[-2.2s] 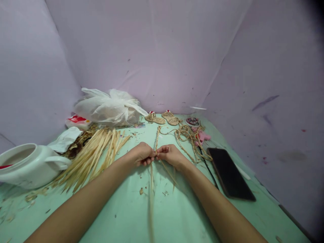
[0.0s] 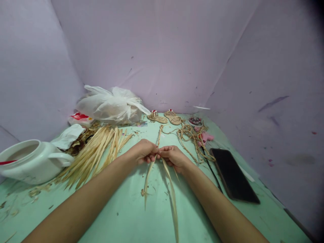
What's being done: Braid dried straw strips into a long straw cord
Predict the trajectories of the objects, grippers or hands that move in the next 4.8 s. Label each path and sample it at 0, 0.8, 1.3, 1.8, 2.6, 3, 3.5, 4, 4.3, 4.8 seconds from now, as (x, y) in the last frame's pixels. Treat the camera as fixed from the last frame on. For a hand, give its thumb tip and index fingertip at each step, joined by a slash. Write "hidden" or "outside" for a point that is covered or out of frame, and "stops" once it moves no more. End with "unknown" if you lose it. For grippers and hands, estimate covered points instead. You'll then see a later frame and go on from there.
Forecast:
left hand: (159, 150)/(159, 153) (157, 157)/(155, 155) (156, 155)/(154, 155) (152, 157)/(151, 159) (160, 157)/(159, 159) (156, 160)/(155, 160) (158, 157)/(156, 157) (154, 159)/(155, 161) (143, 148)/(142, 150) (128, 140)/(127, 140)
right hand: (157, 153)/(158, 155) (159, 164)/(159, 164) (159, 150)/(158, 154) (157, 155)/(157, 157) (158, 156)/(158, 158) (164, 160)/(161, 160) (158, 165)/(162, 170) (158, 156)/(158, 161) (156, 155)/(156, 158) (155, 156)/(155, 160)

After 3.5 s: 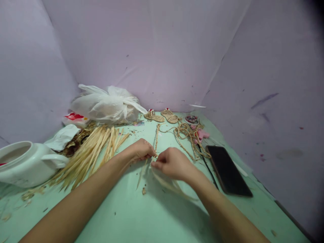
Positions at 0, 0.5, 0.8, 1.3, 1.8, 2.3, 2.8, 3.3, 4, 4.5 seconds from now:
dried straw strip: hidden hidden hidden (110, 159) (118, 130) (135, 158) (134, 160) (135, 186) hidden hidden
left hand: (155, 156)/(153, 156) (151, 158)/(152, 160) (140, 147)/(139, 150) (125, 139)/(124, 140) (115, 111)/(115, 111) (144, 155)/(144, 156) (145, 157)/(145, 159) (155, 160)/(151, 161) (156, 155)/(154, 156) (154, 158)/(149, 156)
right hand: (155, 164)/(159, 168) (155, 155)/(155, 159) (153, 154)/(153, 157) (152, 155)/(152, 159) (153, 155)/(153, 159) (153, 154)/(155, 160) (153, 154)/(155, 159) (156, 156)/(154, 158) stops

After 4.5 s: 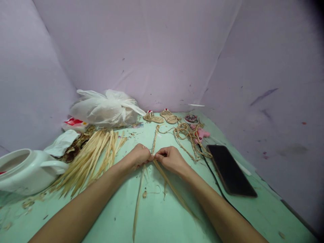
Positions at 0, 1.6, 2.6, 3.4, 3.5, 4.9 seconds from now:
left hand: (153, 160)/(148, 159) (152, 159)/(152, 161) (158, 166)/(159, 167) (149, 160)/(148, 162) (150, 161)/(149, 162) (154, 159)/(151, 162)

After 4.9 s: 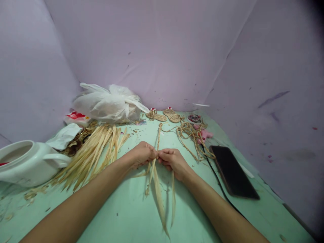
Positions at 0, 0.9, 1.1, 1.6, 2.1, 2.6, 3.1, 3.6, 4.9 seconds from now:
braided straw cord with loose ends: (157, 151) (157, 152) (157, 151) (156, 152) (159, 151) (158, 153) (159, 150) (162, 153) (164, 153)
left hand: (158, 156)/(155, 160) (160, 158)/(157, 161) (159, 158)/(156, 161) (155, 160)/(155, 162) (169, 179)/(170, 181) (160, 159)/(158, 164) (159, 153)/(157, 158) (161, 158)/(159, 162) (157, 168)/(153, 171)
right hand: (158, 155)/(159, 159) (159, 151)/(159, 159) (158, 155)/(158, 158) (156, 155)/(159, 158) (160, 158)/(162, 157) (157, 158)/(160, 158) (160, 153)/(162, 156) (163, 164)/(160, 170) (164, 154)/(163, 158)

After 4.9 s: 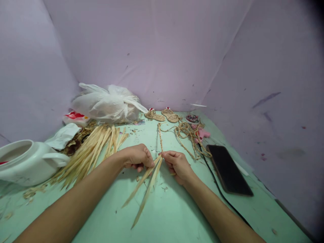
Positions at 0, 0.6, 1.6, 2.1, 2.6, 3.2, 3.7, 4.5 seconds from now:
left hand: (154, 166)/(151, 169) (154, 173)/(149, 175) (160, 167)/(157, 171) (164, 157)/(161, 159) (158, 161)/(155, 162) (161, 163)/(159, 163) (158, 161)/(157, 161) (154, 161)/(154, 165)
right hand: (161, 153)/(160, 157) (158, 155)/(157, 159) (160, 156)/(161, 161) (160, 155)/(162, 162) (161, 161)/(159, 163) (162, 169)/(160, 171) (167, 151)/(166, 156) (160, 159)/(158, 161)

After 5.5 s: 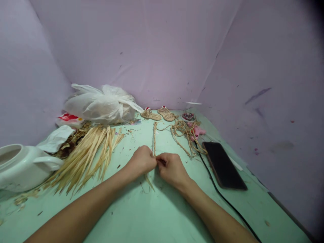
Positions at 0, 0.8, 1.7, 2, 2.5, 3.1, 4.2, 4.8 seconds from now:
dried straw strip: hidden hidden hidden hidden hidden (106, 157) (135, 171) (132, 169)
left hand: (152, 163)/(151, 165) (154, 162)/(155, 163) (137, 156)/(136, 160) (112, 133)/(112, 133) (120, 136)/(116, 139) (118, 134)/(116, 137) (154, 159)/(149, 164) (149, 161)/(144, 165)
right hand: (159, 163)/(154, 165) (162, 154)/(161, 162) (156, 161)/(157, 164) stops

